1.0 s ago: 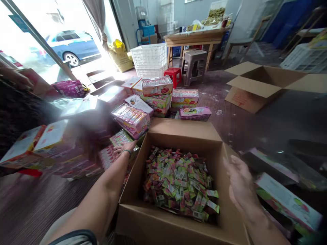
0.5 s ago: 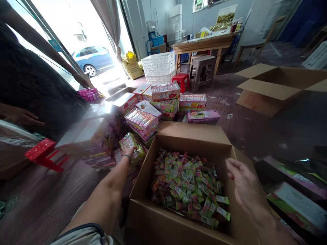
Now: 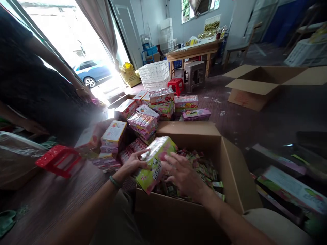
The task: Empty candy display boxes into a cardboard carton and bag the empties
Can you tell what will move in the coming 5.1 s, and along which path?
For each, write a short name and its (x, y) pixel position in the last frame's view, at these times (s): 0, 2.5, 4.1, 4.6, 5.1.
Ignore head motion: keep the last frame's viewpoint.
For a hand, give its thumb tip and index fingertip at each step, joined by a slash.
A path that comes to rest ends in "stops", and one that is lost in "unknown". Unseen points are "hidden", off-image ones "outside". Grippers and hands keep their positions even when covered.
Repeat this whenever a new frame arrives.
green candy display box: (155, 163) (182, 144) (211, 134) (253, 144) (253, 144)
left hand: (148, 167)/(151, 150) (163, 145)/(175, 145) (150, 146)/(149, 147) unknown
right hand: (168, 174)/(163, 163) (190, 152)/(205, 138) (226, 138)/(229, 139) (256, 142)/(252, 147) (228, 147)/(222, 146)

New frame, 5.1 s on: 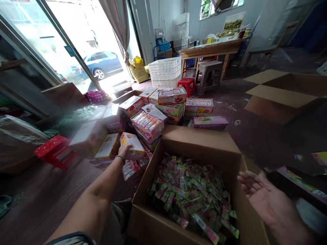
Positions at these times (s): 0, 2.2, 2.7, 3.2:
pink and yellow candy display box: (132, 145) (186, 194) (189, 184) (181, 164)
right hand: (255, 174)/(248, 172) (207, 167)/(202, 166) (215, 166)/(224, 176) unknown

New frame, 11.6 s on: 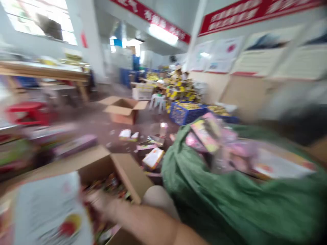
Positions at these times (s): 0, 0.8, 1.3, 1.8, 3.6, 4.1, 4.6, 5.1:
peach-red candy display box: hidden outside (52, 225) (37, 214) hidden hidden hidden hidden

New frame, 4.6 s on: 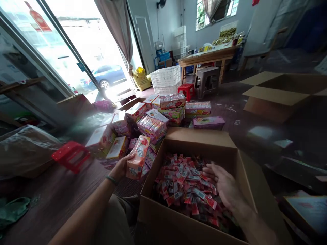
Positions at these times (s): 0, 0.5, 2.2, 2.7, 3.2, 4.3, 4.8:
peach-red candy display box: (138, 157) (189, 186) (185, 185) (188, 182) (191, 179) (193, 168) (194, 157)
left hand: (136, 156)/(138, 155) (185, 181)/(187, 177) unknown
right hand: (210, 162)/(207, 165) (197, 192)/(189, 182) (214, 166)/(218, 179) unknown

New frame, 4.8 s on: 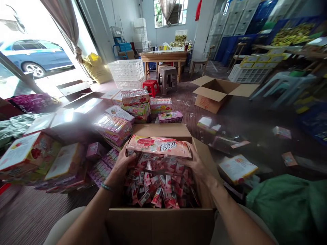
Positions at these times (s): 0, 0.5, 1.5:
left hand: (138, 153)/(136, 139) (129, 148)/(137, 144) (126, 151)/(135, 137)

